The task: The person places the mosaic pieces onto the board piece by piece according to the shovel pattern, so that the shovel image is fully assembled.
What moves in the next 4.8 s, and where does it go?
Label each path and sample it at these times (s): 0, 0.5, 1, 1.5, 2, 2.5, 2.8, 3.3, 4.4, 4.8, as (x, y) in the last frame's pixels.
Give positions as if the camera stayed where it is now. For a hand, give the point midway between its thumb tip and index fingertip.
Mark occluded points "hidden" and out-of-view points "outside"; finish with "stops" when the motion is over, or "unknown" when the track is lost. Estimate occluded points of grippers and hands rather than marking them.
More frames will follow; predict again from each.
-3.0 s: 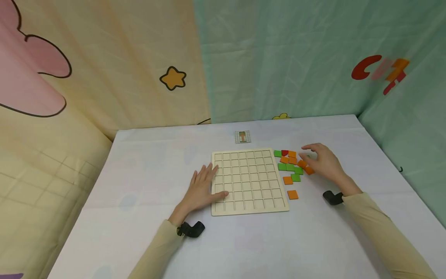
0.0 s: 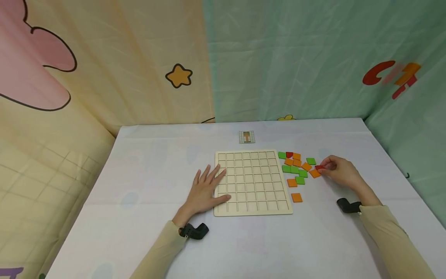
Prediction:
red quarter-circle tile: (319, 167) (314, 163) (298, 157) (275, 155) (254, 155) (243, 153) (240, 154) stops
right hand: (321, 170) (316, 162) (299, 156) (276, 156) (256, 154) (244, 152) (241, 152) stops

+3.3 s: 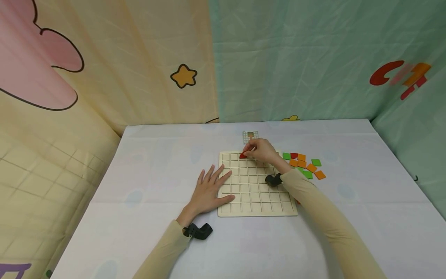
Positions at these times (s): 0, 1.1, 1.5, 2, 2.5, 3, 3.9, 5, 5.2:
right hand: (243, 153) (242, 154) (242, 154) (242, 155) (242, 156) (246, 156) (279, 153) (285, 157) (286, 156)

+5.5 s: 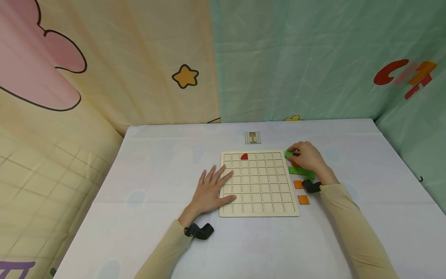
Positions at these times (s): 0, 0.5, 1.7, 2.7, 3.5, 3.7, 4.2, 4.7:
green square tile: (289, 154) (286, 154) (259, 153) (252, 156) stops
right hand: (287, 155) (285, 155) (257, 155) (251, 157) stops

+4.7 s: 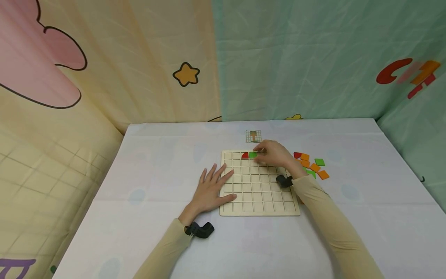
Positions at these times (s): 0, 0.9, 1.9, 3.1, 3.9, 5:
red quarter-circle tile: (298, 155) hidden (298, 154) (294, 152) (292, 152) (268, 149)
right hand: (253, 155) (279, 151) (296, 154) (295, 153) (293, 151) (268, 149)

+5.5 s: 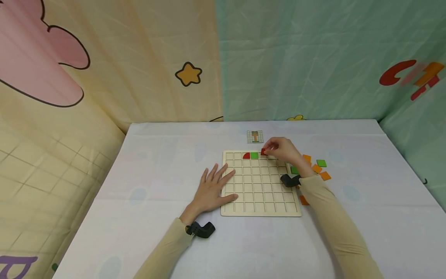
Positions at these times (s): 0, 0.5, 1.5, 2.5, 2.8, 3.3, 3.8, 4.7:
right hand: (264, 152) (263, 153) (262, 154) (261, 153) (261, 155) (264, 153) (281, 154) (293, 171)

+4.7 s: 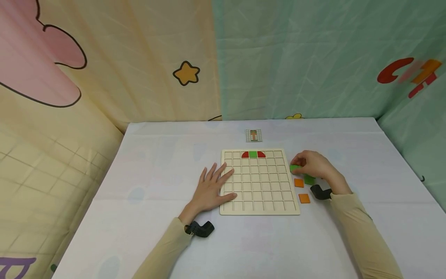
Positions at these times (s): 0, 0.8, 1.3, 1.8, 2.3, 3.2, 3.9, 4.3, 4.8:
green square tile: (294, 168) (296, 169) (296, 169) (293, 166) (280, 165) (251, 162) (246, 162) stops
right hand: (292, 170) (294, 170) (295, 168) (293, 164) (280, 163) (250, 160) (245, 160) stops

